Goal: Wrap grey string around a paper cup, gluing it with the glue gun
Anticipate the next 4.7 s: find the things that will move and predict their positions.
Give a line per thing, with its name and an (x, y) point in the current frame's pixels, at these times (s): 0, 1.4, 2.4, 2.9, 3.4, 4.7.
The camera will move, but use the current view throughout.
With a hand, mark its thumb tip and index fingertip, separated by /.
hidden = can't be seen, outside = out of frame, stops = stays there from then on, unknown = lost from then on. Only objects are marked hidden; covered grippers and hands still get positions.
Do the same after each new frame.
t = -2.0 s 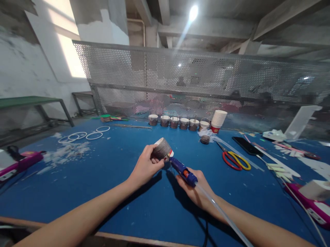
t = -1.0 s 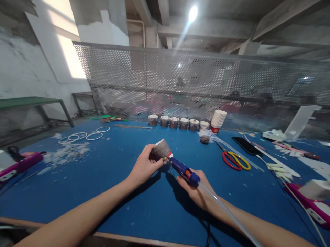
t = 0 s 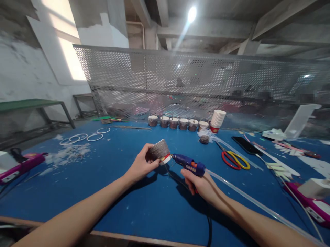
paper cup wrapped in grey string: (161, 151) (161, 151) (168, 153) (167, 160) stops
blue hot glue gun: (190, 165) (191, 162) (189, 158) (184, 159) (186, 158) (192, 155)
left hand: (159, 160)/(158, 151) (159, 160)/(157, 151) (168, 162)/(166, 156) (170, 167)/(169, 159) stops
right hand: (180, 169)/(191, 186) (181, 166)/(192, 184) (173, 167)/(178, 168) (175, 166)/(178, 166) (177, 165)/(180, 165) (182, 159)/(183, 162)

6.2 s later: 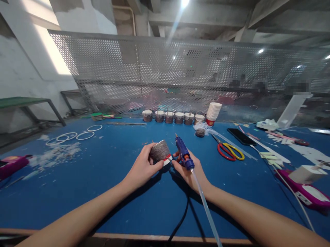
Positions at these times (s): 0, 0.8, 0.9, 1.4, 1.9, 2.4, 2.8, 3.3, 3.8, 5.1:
paper cup wrapped in grey string: (161, 152) (162, 154) (161, 154) (154, 147) stops
blue hot glue gun: (184, 153) (182, 156) (180, 158) (185, 159) (181, 161) (181, 162) (183, 160) (184, 158) (182, 163) (189, 152)
left hand: (165, 160)/(161, 146) (165, 162)/(163, 150) (164, 161)/(162, 150) (157, 153)/(152, 144) stops
right hand: (173, 161)/(175, 158) (172, 163)/(175, 164) (170, 166)/(174, 167) (175, 161)/(180, 178) (171, 167)/(179, 180) (172, 166)/(181, 180) (173, 164)/(183, 181) (176, 162)/(185, 180) (172, 168)/(183, 182) (176, 158)/(180, 164)

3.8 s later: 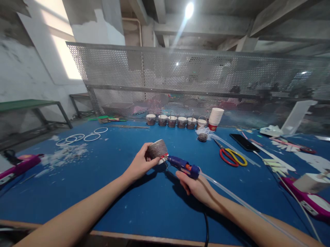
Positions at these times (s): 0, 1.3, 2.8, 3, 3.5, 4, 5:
paper cup wrapped in grey string: (158, 150) (159, 151) (167, 159) stops
blue hot glue gun: (185, 167) (192, 156) (188, 154) (189, 154) (190, 154) (189, 154) (186, 156)
left hand: (160, 158)/(156, 148) (162, 157)/(158, 148) (169, 166)/(168, 155) (168, 166)/(168, 156) (165, 164)/(166, 156) (164, 163)/(163, 159) (166, 163)/(164, 144)
right hand: (175, 171)/(185, 185) (179, 161)/(182, 167) (175, 160)/(179, 163) (176, 160)/(179, 162) (177, 160)/(179, 162) (176, 160)/(180, 165) (174, 161)/(176, 161)

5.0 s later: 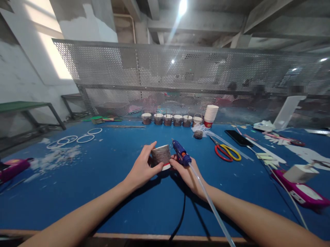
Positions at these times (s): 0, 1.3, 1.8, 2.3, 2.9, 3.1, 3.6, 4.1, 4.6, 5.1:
paper cup wrapped in grey string: (161, 156) (154, 151) (150, 147) stops
blue hot glue gun: (181, 154) (179, 158) (178, 165) (177, 167) (178, 167) (178, 167) (178, 167) (179, 165) (178, 168) (182, 162)
left hand: (162, 162)/(159, 143) (157, 157)/(150, 145) (154, 156)/(146, 142) (155, 157)/(147, 143) (154, 157)/(147, 143) stops
right hand: (169, 160)/(171, 159) (167, 165)/(168, 167) (167, 172)/(177, 182) (169, 174)/(178, 183) (171, 173)/(178, 180) (171, 173)/(179, 180) (170, 173)/(180, 181) (171, 172)/(181, 181) (171, 174)/(179, 181) (173, 167)/(181, 183)

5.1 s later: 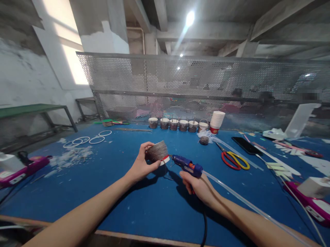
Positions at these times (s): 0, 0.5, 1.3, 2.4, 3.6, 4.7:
paper cup wrapped in grey string: (158, 152) (158, 152) (158, 153) (166, 160) (167, 163) (163, 158)
blue hot glue gun: (188, 166) (187, 168) (188, 165) (186, 159) (188, 158) (182, 167)
left hand: (159, 161)/(154, 146) (159, 161)/(153, 146) (159, 160)/(153, 146) (170, 166)/(165, 153) (166, 165)/(165, 154) (168, 164)/(161, 153)
right hand: (179, 171)/(187, 187) (178, 173)/(187, 188) (179, 170)/(187, 185) (176, 166)/(178, 167) (177, 164)/(180, 166) (177, 174)/(173, 169)

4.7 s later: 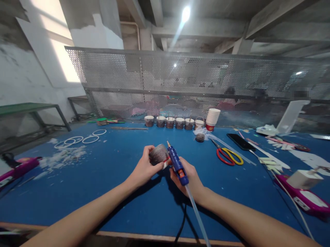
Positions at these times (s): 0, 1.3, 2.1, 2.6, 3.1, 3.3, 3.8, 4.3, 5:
paper cup wrapped in grey string: (159, 156) (161, 155) (159, 153) (155, 150) (155, 151) (155, 151) (156, 151) (161, 158) (163, 159)
blue hot glue gun: (177, 165) (181, 160) (183, 158) (179, 165) (178, 168) (179, 165) (184, 160) (177, 159) (178, 159)
left hand: (164, 162)/(157, 151) (163, 163)/(161, 150) (161, 160)/(159, 147) (158, 157)/(155, 144) (158, 158)/(156, 147) (158, 157)/(156, 146) (158, 158)/(156, 147) (165, 163)/(162, 154) (167, 166)/(164, 156)
right hand: (172, 172)/(168, 167) (171, 168)/(174, 168) (173, 164)/(176, 164) (171, 170)/(179, 180) (171, 172)/(178, 180) (171, 171)/(179, 181) (175, 163)/(181, 176) (170, 167)/(173, 165) (172, 168)/(175, 166)

